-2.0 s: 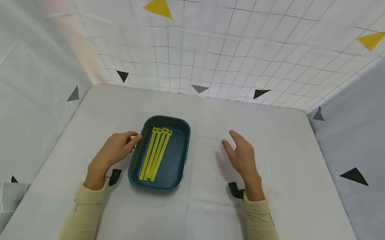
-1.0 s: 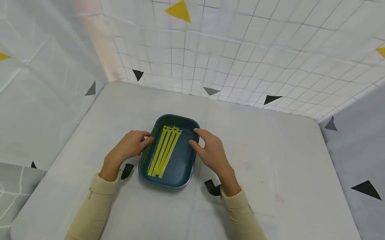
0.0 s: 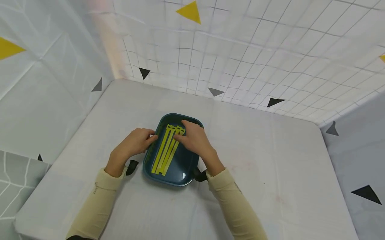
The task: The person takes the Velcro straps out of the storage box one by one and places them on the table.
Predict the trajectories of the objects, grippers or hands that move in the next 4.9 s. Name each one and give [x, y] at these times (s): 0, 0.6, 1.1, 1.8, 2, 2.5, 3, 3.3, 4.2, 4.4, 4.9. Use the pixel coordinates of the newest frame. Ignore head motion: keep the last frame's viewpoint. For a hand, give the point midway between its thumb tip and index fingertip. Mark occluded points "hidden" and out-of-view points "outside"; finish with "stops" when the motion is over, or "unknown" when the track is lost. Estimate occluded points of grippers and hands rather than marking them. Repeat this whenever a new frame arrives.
yellow Velcro strap: [173, 153] [173, 153] [173, 153] [173, 153] [173, 153] [173, 153] [173, 151] [174, 148] [176, 146] [177, 145] [184, 146]
right hand: [182, 128] [178, 133] [177, 135] [178, 140] [179, 140] [181, 145] [182, 143] [182, 140] [182, 140] [183, 138] [188, 133]

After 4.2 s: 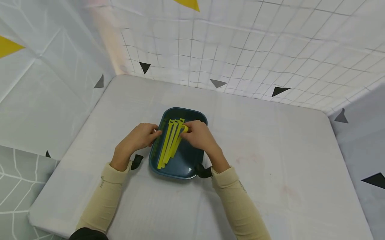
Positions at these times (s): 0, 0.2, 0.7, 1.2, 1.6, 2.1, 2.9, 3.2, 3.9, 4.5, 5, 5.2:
yellow Velcro strap: [179, 140] [180, 139] [187, 140] [189, 139] [190, 139] [190, 140] [195, 141] [197, 140] [204, 136] [218, 139] [223, 140] [225, 140]
left hand: [165, 134] [165, 134] [164, 131] [165, 127] [178, 144] [180, 154] [184, 161] [184, 160] [184, 158] [182, 152] [172, 131] [167, 131]
right hand: [185, 133] [185, 132] [190, 126] [191, 126] [192, 126] [192, 127] [195, 128] [200, 126] [205, 131] [219, 128] [225, 128] [226, 128]

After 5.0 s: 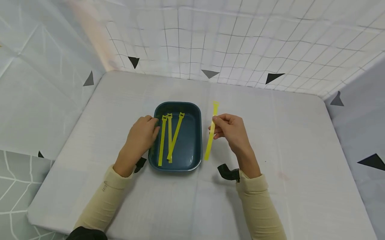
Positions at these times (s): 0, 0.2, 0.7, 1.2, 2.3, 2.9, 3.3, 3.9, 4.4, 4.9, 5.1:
yellow Velcro strap: [212, 131] [213, 131] [220, 132] [225, 138] [228, 141] [228, 142] [224, 142] stops
right hand: [216, 119] [217, 119] [224, 123] [231, 129] [232, 132] [234, 133] [233, 129] [208, 114] [190, 114] [182, 113] [181, 114]

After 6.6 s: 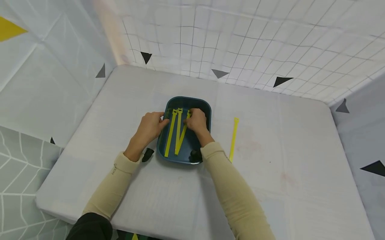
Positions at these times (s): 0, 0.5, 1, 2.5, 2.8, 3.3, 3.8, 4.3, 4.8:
yellow Velcro strap: [183, 133] [188, 138] [187, 138] [184, 133] [187, 130] [193, 130] [198, 130] [203, 131] [208, 132]
right hand: [191, 114] [192, 114] [191, 119] [193, 108] [198, 103] [206, 99] [211, 99] [216, 100] [222, 102]

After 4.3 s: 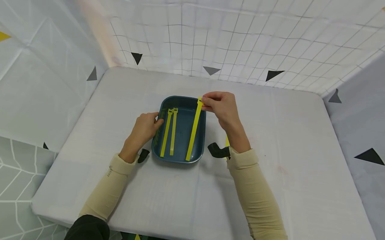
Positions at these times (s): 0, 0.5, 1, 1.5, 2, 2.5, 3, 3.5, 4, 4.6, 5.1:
yellow Velcro strap: [194, 129] [200, 130] [207, 132] [214, 133] [222, 135] [230, 135] [238, 137] [241, 138] [240, 138] [238, 137] [236, 138]
right hand: [206, 98] [211, 99] [219, 101] [226, 103] [234, 106] [242, 105] [250, 109] [252, 111] [251, 111] [248, 114] [245, 115]

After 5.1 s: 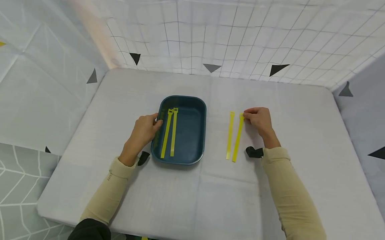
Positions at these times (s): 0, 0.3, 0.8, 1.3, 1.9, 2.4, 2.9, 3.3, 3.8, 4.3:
right hand: [248, 113] [248, 113] [249, 113] [246, 104] [209, 91] [181, 104] [174, 109] [177, 111] [177, 114] [178, 115]

